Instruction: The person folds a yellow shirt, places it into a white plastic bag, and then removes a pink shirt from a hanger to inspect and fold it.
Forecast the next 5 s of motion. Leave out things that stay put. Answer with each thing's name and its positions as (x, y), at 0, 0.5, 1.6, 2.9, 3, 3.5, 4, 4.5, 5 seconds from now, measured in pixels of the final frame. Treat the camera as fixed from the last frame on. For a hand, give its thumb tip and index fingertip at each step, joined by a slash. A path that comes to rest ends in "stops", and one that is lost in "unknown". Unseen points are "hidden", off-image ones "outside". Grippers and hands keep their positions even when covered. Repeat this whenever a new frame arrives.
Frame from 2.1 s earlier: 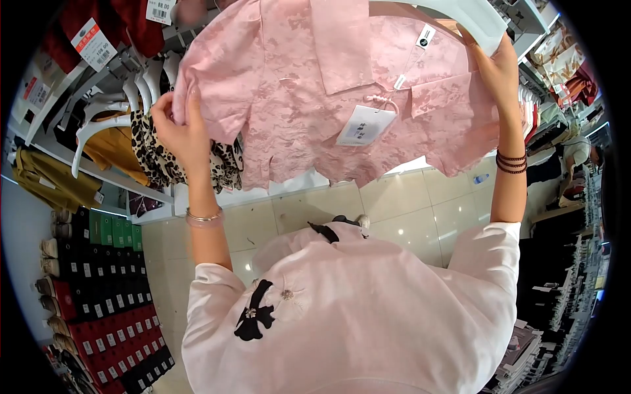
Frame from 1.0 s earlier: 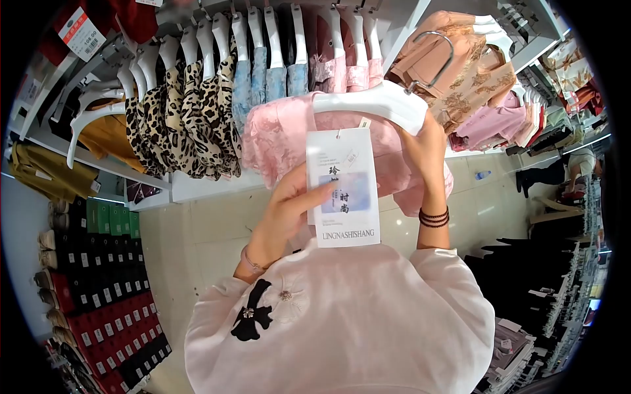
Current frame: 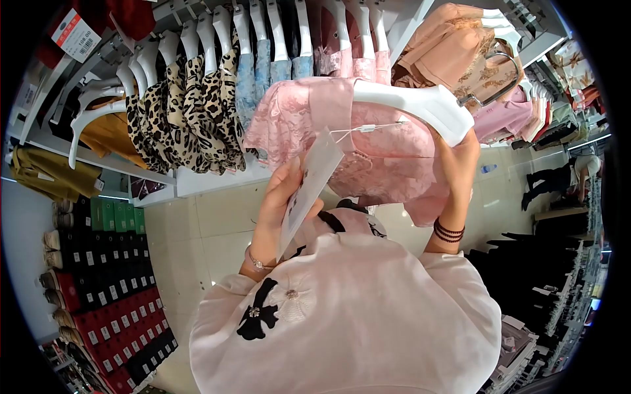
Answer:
pink patterned shirt: (355, 148) (363, 147) (363, 137) (314, 188) (315, 188) (280, 172) (250, 161) (263, 159) (263, 165)
white plastic hanger: (434, 105) (438, 101) (454, 95) (291, 156) (255, 163) (131, 185) (121, 176) (139, 172) (139, 181)
left hand: (294, 164)/(309, 165) (295, 156)/(304, 141) (264, 167)/(279, 189) (254, 140)/(248, 135) (233, 143)/(225, 140) (127, 174)/(111, 176) (130, 188)/(115, 193) (151, 181)/(135, 181) (150, 191)/(135, 189)
right hand: (433, 126)/(446, 111) (442, 124)/(454, 108) (446, 114)/(456, 107) (389, 208)/(371, 172) (392, 207)/(366, 180) (324, 214)/(328, 200) (338, 167)/(343, 179) (339, 175)/(342, 170) (351, 186)/(348, 164)

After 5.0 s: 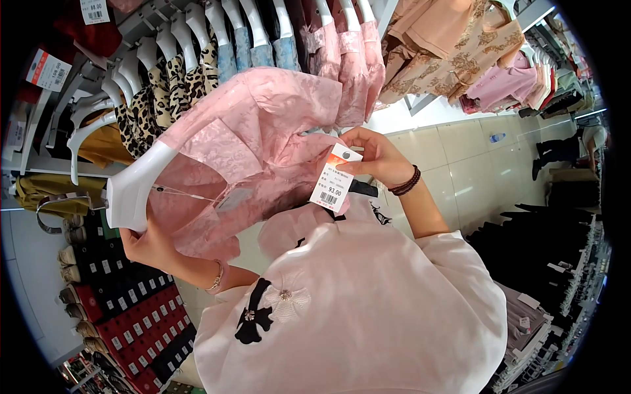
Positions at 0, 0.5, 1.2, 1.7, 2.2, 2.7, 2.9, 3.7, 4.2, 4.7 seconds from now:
pink patterned shirt: (246, 158) (255, 158) (262, 161) (266, 162) (269, 161) (273, 195) (291, 203) (282, 183) (306, 176) (299, 172)
white plastic hanger: (130, 191) (132, 192) (131, 195) (134, 192) (136, 190) (258, 158) (317, 183) (368, 154) (360, 140) (352, 132)
left hand: (142, 198)/(127, 199) (144, 198)/(129, 199) (144, 201)/(129, 201) (146, 198)/(131, 196) (149, 196)/(134, 194) (226, 184)/(220, 168) (281, 184)/(286, 170) (233, 183)/(235, 159) (238, 172)/(239, 148) (235, 163)/(241, 145)
right hand: (344, 169)/(339, 145) (362, 150)/(346, 142) (367, 148)/(342, 150) (352, 174)/(349, 159) (358, 164)/(360, 148) (351, 170)/(355, 135) (331, 193)/(330, 170) (399, 150)/(393, 133) (382, 144)/(384, 130) (377, 139)/(378, 123)

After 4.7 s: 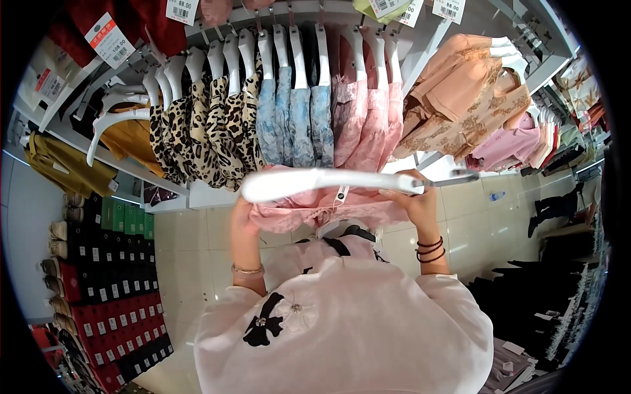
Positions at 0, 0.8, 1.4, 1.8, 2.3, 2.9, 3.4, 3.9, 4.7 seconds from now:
pink patterned shirt: (320, 209) (268, 217) (256, 224) (274, 227) (262, 228) (256, 210) (281, 207) (281, 211) (270, 212)
white plastic hanger: (370, 181) (402, 129) (387, 97) (364, 80) (340, 90) stops
left hand: (264, 191)/(272, 175) (249, 204)/(248, 198) (234, 215)/(232, 208) (252, 226)/(249, 212) (242, 226)/(236, 205) (213, 210)/(209, 190) (220, 205)/(219, 184) (269, 195)/(268, 183) (238, 198)/(236, 189)
right hand: (391, 190)/(394, 177) (409, 147)/(415, 139) (387, 108)/(396, 91) (338, 39)/(356, 32) (311, 94)/(316, 63) (314, 182)/(319, 176) (341, 151)/(347, 147) (293, 225)/(294, 219) (328, 198)/(329, 193)

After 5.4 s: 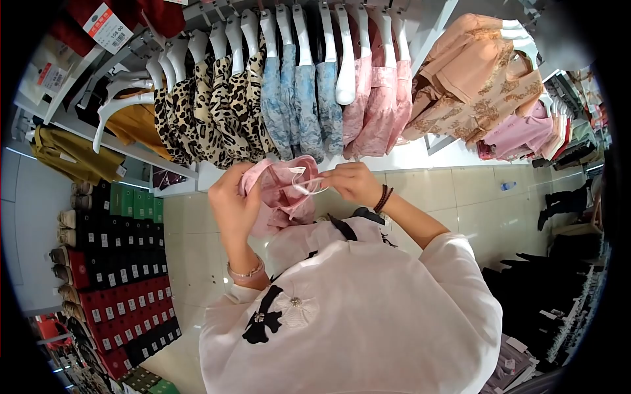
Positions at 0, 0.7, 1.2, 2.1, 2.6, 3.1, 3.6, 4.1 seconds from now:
pink patterned shirt: (282, 192) (295, 184) (292, 180) (330, 177) (305, 183) (318, 222) (329, 167) (327, 189)
left hand: (255, 178)/(254, 168) (227, 176)/(229, 162) (220, 164)/(216, 165) (244, 211)/(234, 167) (207, 155)/(201, 150) (211, 148)/(207, 141) (244, 114)/(243, 126) (323, 152)/(324, 149)
right hand: (331, 183)/(325, 183) (352, 191)/(347, 175) (379, 188)/(381, 186) (429, 157)/(433, 145) (439, 210)/(439, 189) (446, 278)/(452, 268) (408, 135)/(408, 124) (342, 131)/(338, 124)

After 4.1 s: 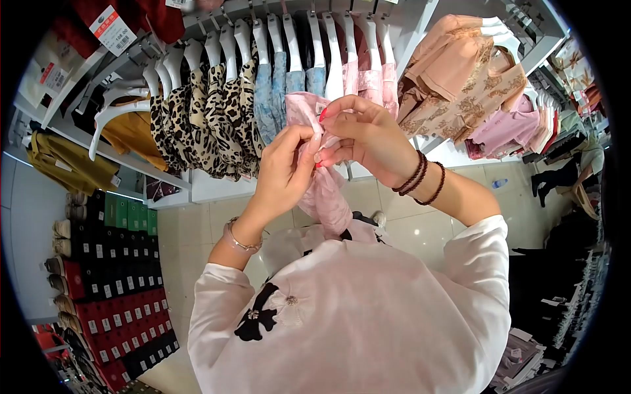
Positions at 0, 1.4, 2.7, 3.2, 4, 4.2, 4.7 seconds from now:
pink patterned shirt: (320, 177) (329, 178) (340, 150) (349, 123) (364, 149) (371, 159) (356, 187)
left hand: (315, 143)/(315, 141) (327, 156)/(320, 149) (288, 142)/(275, 145) (280, 146)/(269, 138) (269, 147)/(265, 144) (271, 155)/(272, 157) (261, 161)/(265, 156)
right hand: (332, 121)/(327, 116) (359, 169)/(363, 161) (430, 121)/(425, 112) (437, 69)/(432, 75) (448, 105)/(439, 90) (455, 128)/(446, 117) (447, 191)/(452, 186)

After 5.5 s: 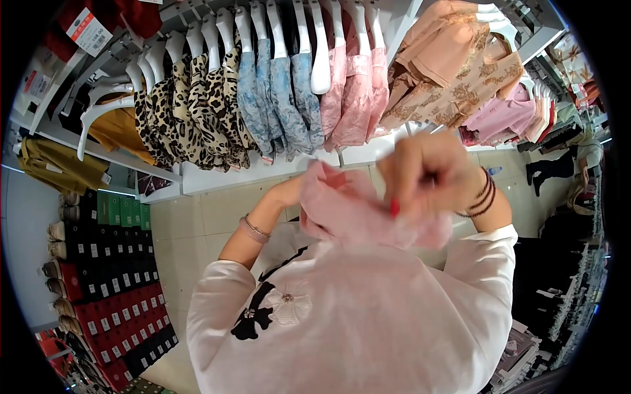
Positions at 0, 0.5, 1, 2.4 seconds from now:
pink patterned shirt: (355, 209) (335, 206) (332, 201) (325, 214)
left hand: (321, 159)/(331, 162) (339, 202)/(341, 192) (308, 216)/(291, 193) (294, 204)/(302, 190)
right hand: (399, 210)/(398, 203) (354, 196)/(339, 185) (366, 218)/(351, 200) (339, 217)/(339, 206)

